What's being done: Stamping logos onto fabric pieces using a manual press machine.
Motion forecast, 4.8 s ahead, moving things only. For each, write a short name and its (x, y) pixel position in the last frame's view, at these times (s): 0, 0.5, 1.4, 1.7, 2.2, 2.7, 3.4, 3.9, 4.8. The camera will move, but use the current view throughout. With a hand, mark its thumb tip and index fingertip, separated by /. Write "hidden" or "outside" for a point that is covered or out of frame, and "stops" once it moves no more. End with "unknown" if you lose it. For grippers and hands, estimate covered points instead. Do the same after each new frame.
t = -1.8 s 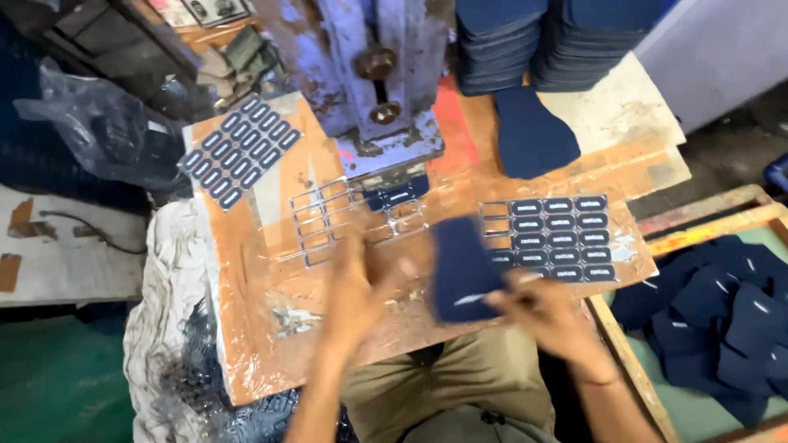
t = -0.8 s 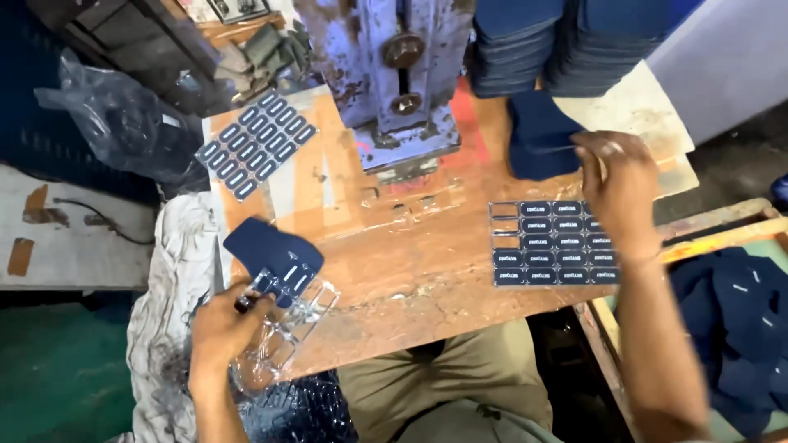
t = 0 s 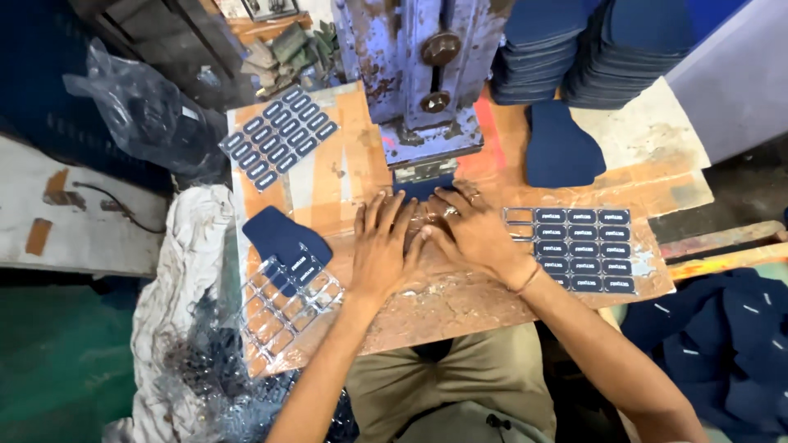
navy fabric piece: (287, 247) (287, 247) (287, 247) (287, 247) (287, 247) (287, 247) (287, 247) (263, 272) (412, 255)
nearly empty clear logo sheet: (288, 308) (288, 308) (288, 308) (288, 308) (288, 308) (288, 308) (288, 308) (274, 326) (400, 346)
partly used navy logo sheet: (570, 250) (615, 262) (467, 204) (477, 198) (459, 157) (459, 157) (459, 156) (467, 156) (467, 156)
left hand: (424, 235)/(411, 202) (422, 234)/(406, 200) (405, 232)/(403, 205) (404, 226)/(404, 207) (411, 228)/(406, 198) (413, 228)/(408, 200) (413, 229)/(408, 199) (275, 285)/(239, 274) (416, 248)/(408, 240)
right hand: (430, 229)/(434, 202) (632, 277)/(667, 271) (503, 200)/(505, 187) (512, 207)/(513, 207) (495, 165)/(504, 168) (497, 161)/(503, 160) (495, 164)/(501, 157) (537, 256)/(540, 241) (445, 355)/(439, 352)

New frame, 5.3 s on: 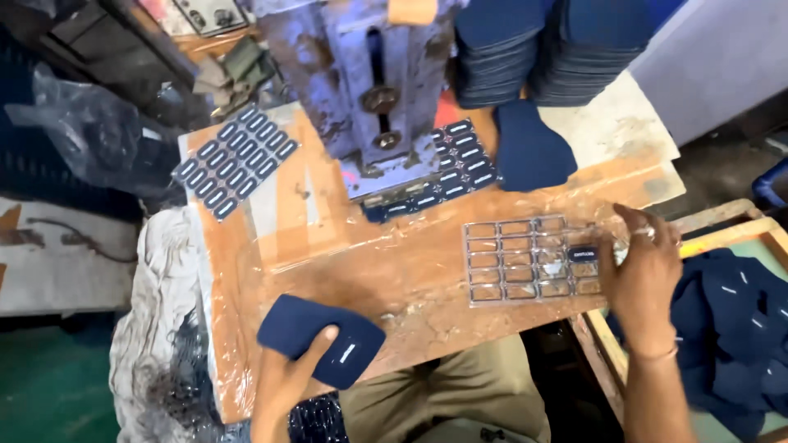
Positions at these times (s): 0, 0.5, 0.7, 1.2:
navy fabric piece: (323, 338) (689, 277) hidden hidden
navy fabric piece: (387, 210) (387, 210) (409, 211) (245, 281)
partly used navy logo sheet: (440, 175) (440, 175) (447, 176) (305, 275)
left hand: (337, 326)/(330, 311) (376, 213)/(337, 188) (397, 204)/(383, 194) (262, 308)/(260, 313)
right hand: (592, 234)/(596, 213) (676, 299)/(672, 305) (684, 313)/(683, 301) (557, 185)/(556, 183)

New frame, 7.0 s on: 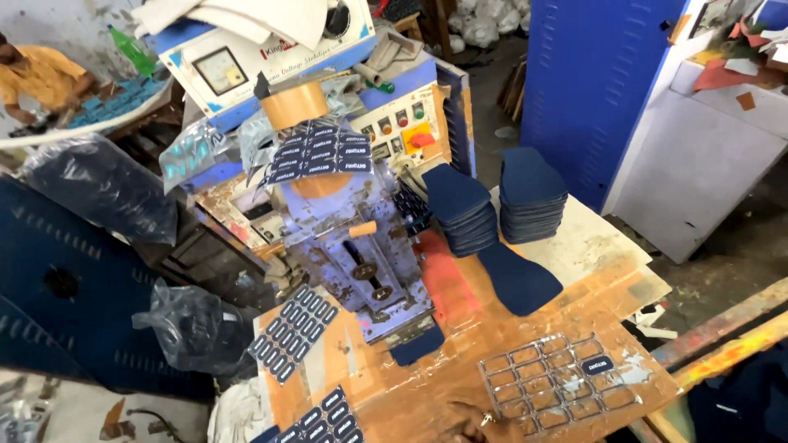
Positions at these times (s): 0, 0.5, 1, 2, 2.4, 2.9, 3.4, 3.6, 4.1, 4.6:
navy fabric piece: (267, 436) (267, 436) (267, 436) (267, 436) (267, 436) (267, 436) (267, 436) (267, 436) (267, 436) outside
nearly empty clear logo sheet: (557, 380) (557, 380) (584, 371) (377, 357) (374, 350) (370, 352) stops
partly used navy logo sheet: (318, 426) (318, 426) (318, 426) (318, 426) (318, 426) (318, 426) (318, 426) (318, 426) (318, 426) outside

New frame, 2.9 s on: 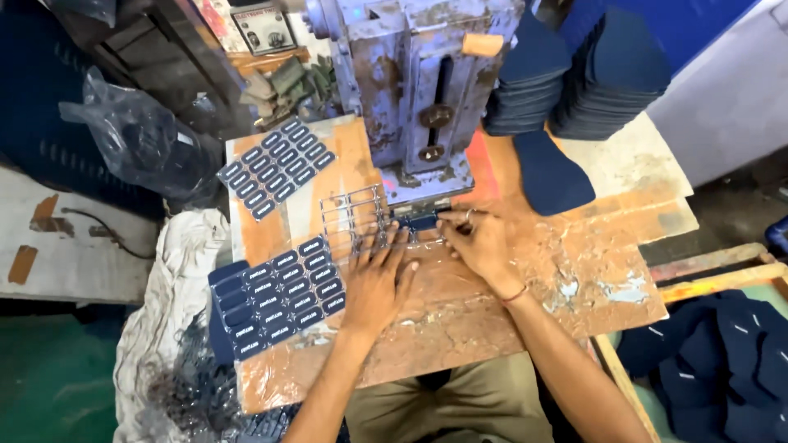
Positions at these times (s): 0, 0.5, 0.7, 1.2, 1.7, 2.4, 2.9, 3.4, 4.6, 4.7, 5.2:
navy fabric piece: (229, 308) (229, 308) (229, 308) (229, 308) (297, 355) (381, 292) (395, 311) (752, 329) hidden hidden hidden
navy fabric piece: (421, 220) (421, 220) (421, 220) (421, 220) (421, 220) (421, 220) (421, 220) (428, 214) (285, 268) (291, 282) (291, 282)
navy fabric piece: (552, 175) (552, 175) (552, 175) (552, 175) (552, 175) (552, 175) (552, 175) (552, 175) (431, 246) (429, 221) (423, 216)
nearly empty clear logo sheet: (382, 224) (379, 225) (381, 224) (379, 222) (379, 222) (379, 222) (379, 222) (391, 222) (272, 333) (284, 336) (284, 336)
partly used navy logo sheet: (280, 298) (280, 298) (280, 298) (280, 298) (320, 369) (430, 309) (553, 263) (559, 273) stops
left hand: (414, 268)/(402, 235) (413, 266)/(402, 231) (414, 267)/(403, 234) (368, 285)/(344, 251) (313, 380)/(293, 351) (381, 273)/(388, 268) (392, 296)/(398, 289) (417, 216)/(371, 176) (346, 286)/(305, 247) (393, 277)/(369, 236) (422, 262)/(410, 230)
right hand: (442, 228)/(440, 220) (443, 228)/(438, 220) (442, 225)/(439, 218) (459, 258)/(454, 246) (445, 337)/(448, 261) (463, 327)/(453, 323) (564, 286)/(590, 265) (732, 344)/(718, 338) (446, 323)/(453, 275) (442, 283)/(450, 237) (462, 278)/(474, 228)

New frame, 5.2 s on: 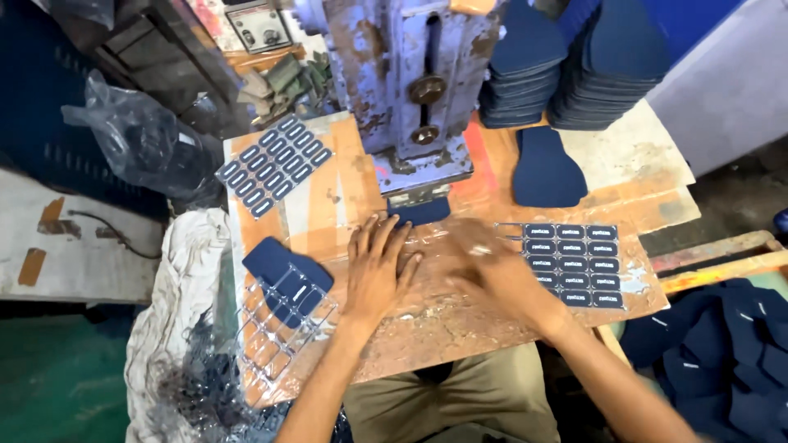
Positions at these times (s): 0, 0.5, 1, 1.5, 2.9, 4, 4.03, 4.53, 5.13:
navy fabric piece: (288, 278) (288, 278) (288, 278) (288, 278) (377, 283) (365, 289) (365, 299) (529, 335) (640, 373)
nearly empty clear logo sheet: (282, 332) (282, 332) (282, 332) (282, 332) (372, 330) hidden hidden hidden hidden
partly used navy logo sheet: (560, 265) (583, 254) (457, 179) (457, 173) stops
full navy logo sheet: (273, 166) (273, 166) (273, 166) (273, 166) (273, 166) (273, 166) (273, 166) (273, 166) (293, 243)
left hand: (419, 257)/(406, 225) (418, 259)/(405, 226) (413, 254)/(402, 223) (415, 253)/(404, 222) (373, 289)/(362, 282) (367, 292)/(326, 236) (362, 294)/(320, 238) (297, 228)/(272, 221) (237, 258)/(235, 239)
right hand: (460, 274)/(471, 222) (628, 279)/(637, 252) (491, 179)/(492, 170) (489, 172)/(493, 176) (429, 298)/(424, 276) outside/(396, 438) outside/(390, 438) (529, 331)/(534, 313) (585, 316)/(605, 276)

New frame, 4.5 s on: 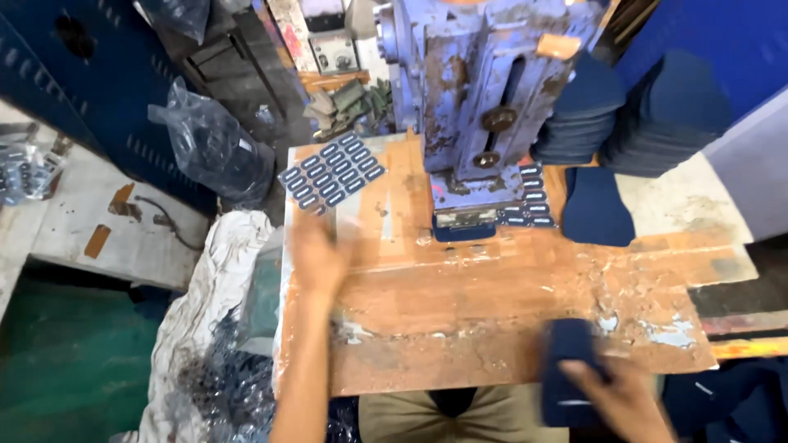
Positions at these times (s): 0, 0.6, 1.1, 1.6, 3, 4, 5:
navy fabric piece: (571, 372) (695, 432) outside outside outside outside hidden
navy fabric piece: (464, 230) (464, 230) (464, 230) (410, 237) (439, 281) (546, 363) hidden
partly used navy logo sheet: (517, 203) (517, 203) (517, 203) (462, 243) (500, 338) (530, 314) (356, 295)
full navy logo sheet: (331, 174) (351, 244) (605, 307) stops
left hand: (353, 232)/(331, 223) (300, 251)/(301, 234) (436, 231)/(420, 202) (419, 263)/(414, 237) (432, 349)/(414, 265) (526, 379)/(519, 342) (372, 339)/(356, 313)
right hand: (570, 368)/(578, 351) (635, 361)/(661, 323) (653, 316)/(653, 299) (667, 327)/(676, 311) (540, 365)/(544, 349) (547, 397)/(563, 394) (626, 236)/(621, 231)

